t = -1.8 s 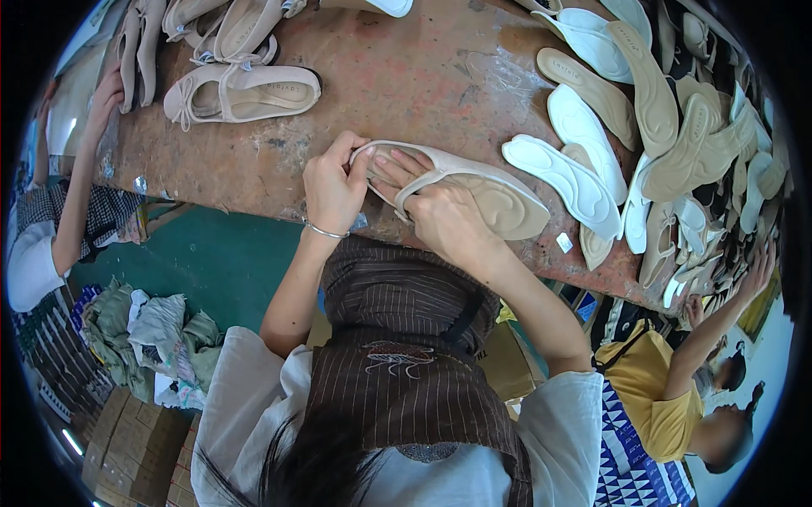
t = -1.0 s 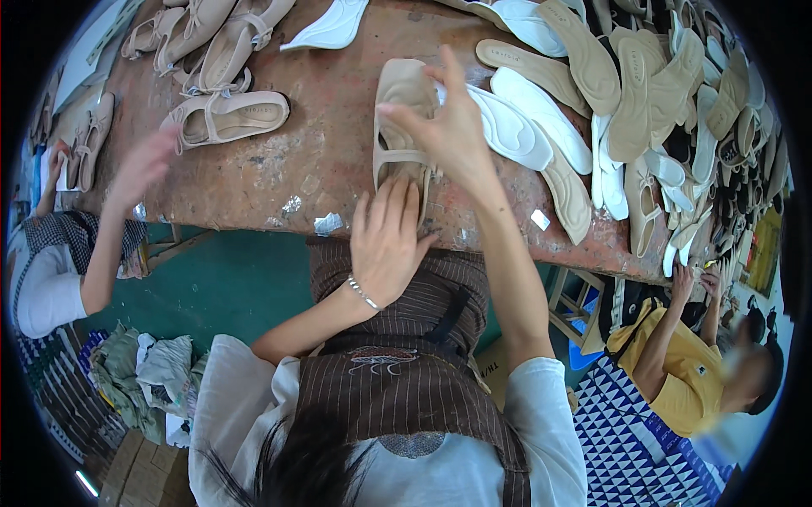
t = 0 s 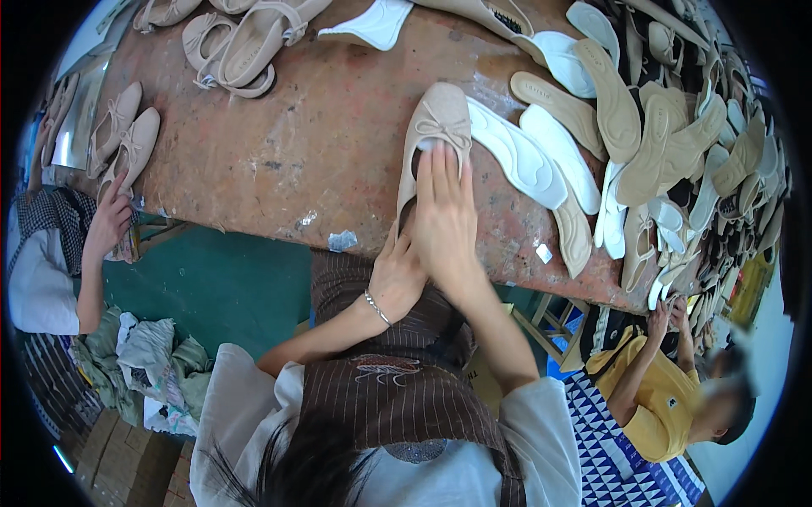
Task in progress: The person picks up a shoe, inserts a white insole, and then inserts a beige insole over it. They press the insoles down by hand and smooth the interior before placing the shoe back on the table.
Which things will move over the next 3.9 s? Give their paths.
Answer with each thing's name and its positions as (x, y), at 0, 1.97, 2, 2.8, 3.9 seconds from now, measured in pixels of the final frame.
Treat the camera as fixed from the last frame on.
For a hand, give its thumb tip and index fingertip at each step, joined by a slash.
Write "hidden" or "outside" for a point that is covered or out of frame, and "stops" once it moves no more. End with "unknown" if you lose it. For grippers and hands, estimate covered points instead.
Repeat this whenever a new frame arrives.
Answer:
beige ballet shoe with strap: (434, 152) (142, 29) stops
beige ballet shoe with strap: (488, 15) (474, 217) (450, 226) (412, 215) (414, 217)
beige and white insole: (518, 155) (585, 247) (586, 243) (424, 219) (423, 218)
left hand: (426, 265)/(432, 233) (406, 157)/(452, 111) (400, 164)/(439, 125) (367, 231)/(345, 179) (345, 181)/(346, 178)
right hand: (421, 192)/(431, 151) (624, 255)/(595, 213) (616, 252)/(596, 212) (404, 230)/(391, 218) (415, 248)/(411, 224)

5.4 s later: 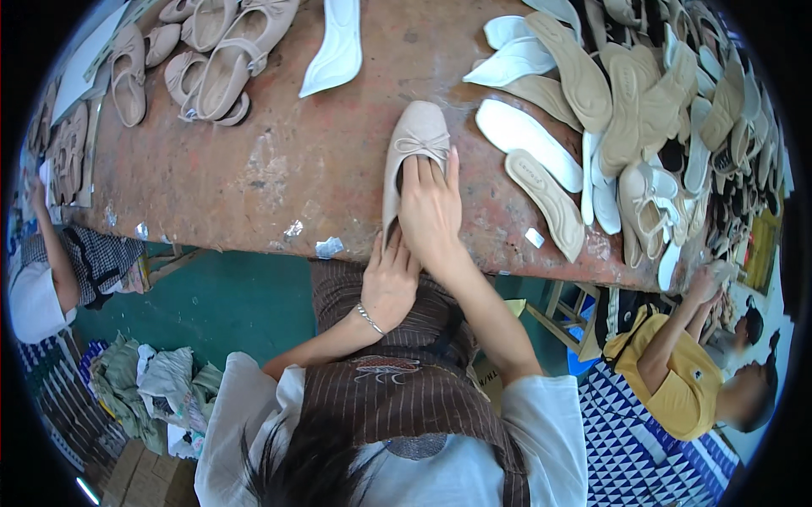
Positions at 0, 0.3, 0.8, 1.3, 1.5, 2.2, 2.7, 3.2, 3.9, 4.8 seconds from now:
beige ballet shoe with strap: (416, 165) (397, 165) (398, 161) (373, 125) (278, 64) (129, 57) (134, 68) stops
beige ballet shoe with strap: (643, 209) (643, 209) (643, 209) (674, 229) (720, 204) hidden hidden hidden hidden hidden
beige shoe with black sole: hidden hidden hidden outside outside outside outside outside (570, 81) (570, 81)
bunch of beige and white insoles: (574, 74) (574, 74) (574, 74) (574, 74) (574, 74) (541, 79) (647, 238) (655, 167) hidden hidden
left hand: (413, 273)/(413, 243) (408, 268)/(406, 245) (433, 212)/(410, 167) (392, 182)/(361, 123) (311, 112)/(233, 63) (168, 35)/(145, 41) outside (484, 8)/outside outside (472, 35)/(475, 18)
right hand: (408, 197)/(411, 173) (395, 183)/(399, 170) (615, 237)/(635, 233) (655, 274)/(669, 276) (683, 255)/(696, 265) (556, 71)/(568, 41) (700, 251)/(702, 222) (686, 156)/(685, 146) outside (620, 1)/outside

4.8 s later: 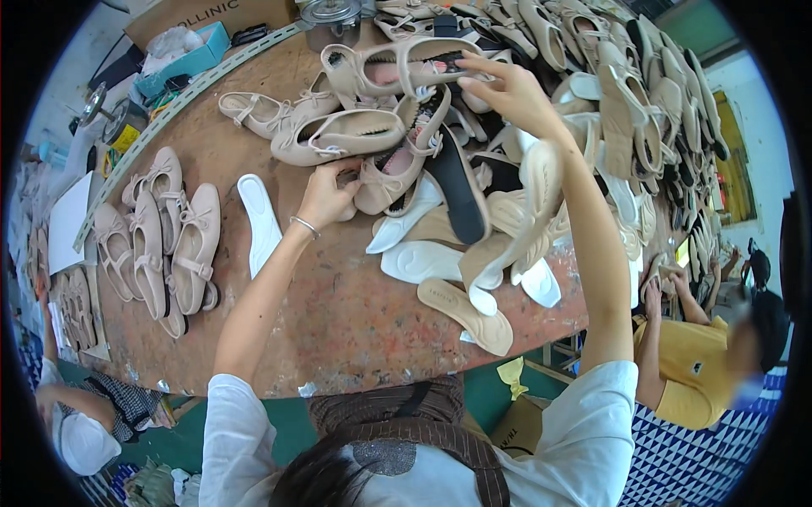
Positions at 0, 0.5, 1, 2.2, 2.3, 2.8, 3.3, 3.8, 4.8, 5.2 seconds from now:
beige ballet shoe with strap: (337, 134) (317, 157) (317, 157) (317, 157) (312, 160) (358, 339) (337, 346) (330, 350) (330, 346) (339, 341)
beige ballet shoe with strap: (400, 66) (396, 93) stops
beige and white insole: (466, 314) (451, 304) (434, 330) (430, 343) stops
beige and white insole: hidden hidden hidden (439, 388) (389, 361) (459, 332) (431, 337) (346, 345) (342, 341) (345, 331)
left hand: (358, 183)/(358, 161) (434, 296)/(441, 271) (405, 256)/(467, 268) (354, 176)/(340, 155) (343, 157)/(330, 149) (299, 349)/(303, 348) (288, 348)/(285, 340) (310, 360)/(273, 345) (285, 343)/(283, 344) (335, 382)/(326, 387)
right hand: (467, 84)/(463, 64) (484, 290)/(491, 281) (440, 360)/(432, 334) (458, 371)/(442, 361) (400, 348)/(391, 348) (480, 315)/(464, 283) (429, 353)/(434, 313) (340, 357)/(331, 351) (340, 364)/(327, 352) (350, 305)/(353, 271)

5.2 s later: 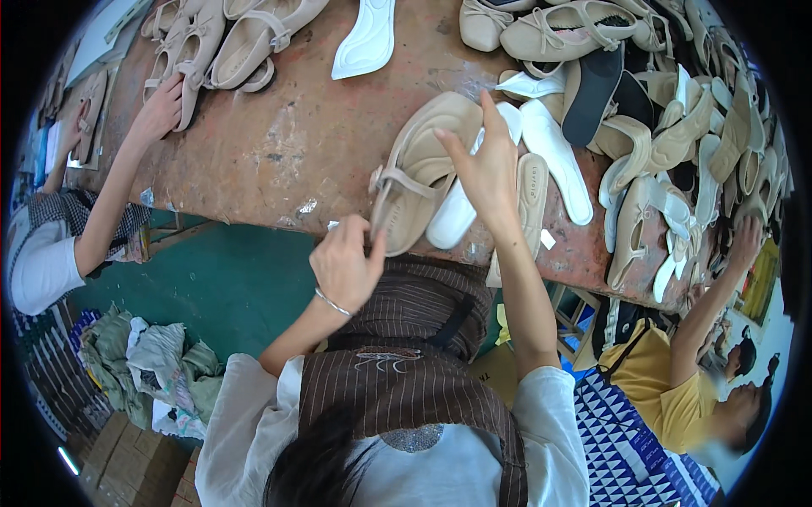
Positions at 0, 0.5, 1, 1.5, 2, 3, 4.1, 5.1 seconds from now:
beige ballet shoe with strap: (425, 171) (422, 155) (420, 150) (415, 147) (178, 12) (167, 52) stops
beige ballet shoe with strap: (567, 30) (567, 30) (567, 30) (567, 30) (567, 30) (567, 30) (378, 188) (417, 157)
beige and white insole: (459, 203) (459, 203) (459, 203) (459, 203) (465, 174) (485, 204) (402, 191) (424, 158)
left hand: (379, 233)/(366, 234) (418, 252)/(416, 214) (414, 252)/(415, 223) (409, 244)/(409, 219) (214, 88)/(206, 56) (391, 204)/(382, 179) (334, 186)/(316, 171) (397, 231)/(385, 227)
right hand: (452, 137)/(473, 102) (409, 193)/(410, 169) (410, 185)/(412, 155) (410, 160)/(414, 154) (469, 196)/(449, 177) (485, 232)/(490, 191) (374, 209)/(362, 191) (442, 130)/(461, 101)

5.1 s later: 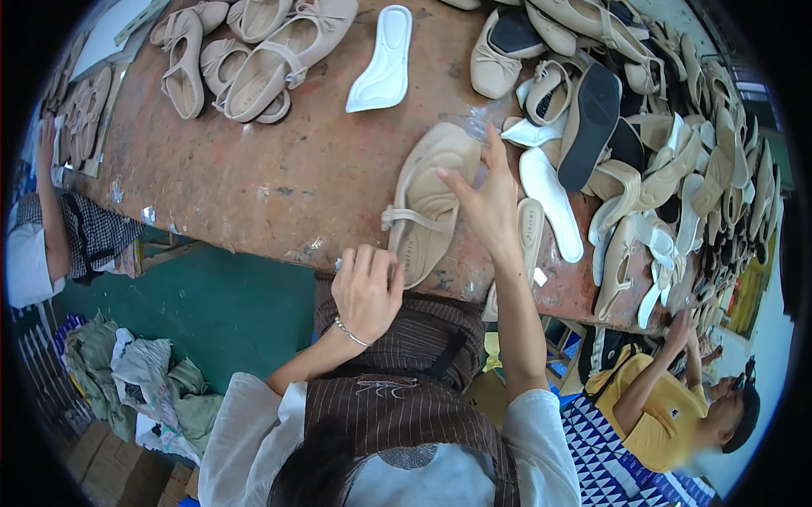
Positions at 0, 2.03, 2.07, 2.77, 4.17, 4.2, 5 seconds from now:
beige ballet shoe with strap: (429, 203) (158, 102) stops
beige ballet shoe with strap: (590, 20) (590, 20) (590, 20) (492, 142) (404, 222) (404, 223) (441, 200)
beige and white insole: (528, 241) (529, 239) (534, 238) (589, 280) (410, 220) (410, 221) (446, 198)
left hand: (403, 268)/(392, 264) (356, 30)/outside (411, 23)/outside (462, 131)/(456, 129) (358, 208)/(340, 188) (357, 206)/(340, 188) (391, 256)/(378, 261)
right hand: (451, 175)/(470, 147) (503, 256)/(543, 234) (507, 255)/(544, 233) (578, 262)/(584, 226) (398, 232)/(388, 218) (398, 233)/(385, 218) (477, 168)/(504, 133)

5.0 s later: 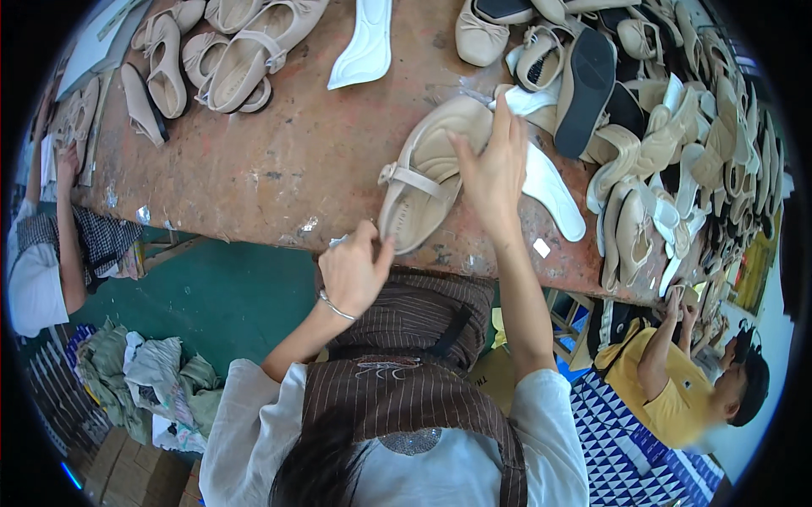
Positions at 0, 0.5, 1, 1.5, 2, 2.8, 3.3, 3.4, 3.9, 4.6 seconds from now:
beige ballet shoe with strap: (431, 175) (432, 153) (426, 156) (426, 147) (168, 40) (168, 69) (168, 69) (168, 69) (168, 69) hidden
beige ballet shoe with strap: outside outside outside outside outside (430, 188) (379, 205) stops
beige and white insole: (552, 190) (552, 190) (552, 190) (552, 190) (538, 195) (593, 271) (489, 220) (477, 228) (392, 207) (390, 206)
left hand: (384, 236)/(372, 242) (422, 261)/(423, 224) (421, 263)/(421, 230) (420, 249)/(421, 217) (224, 82)/(207, 79) (348, 168)/(378, 169) (318, 211)/(297, 191) (323, 208)/(299, 185) (346, 211)/(312, 178) (331, 188)/(324, 181)
right hand: (467, 140)/(493, 102) (425, 184)/(425, 156) (418, 193)/(430, 158) (423, 157)/(428, 158) (522, 211)/(541, 187) (596, 257)/(581, 237) (491, 244)/(495, 209) (465, 241)/(458, 214) (392, 218)/(378, 204) (384, 219)/(356, 198)

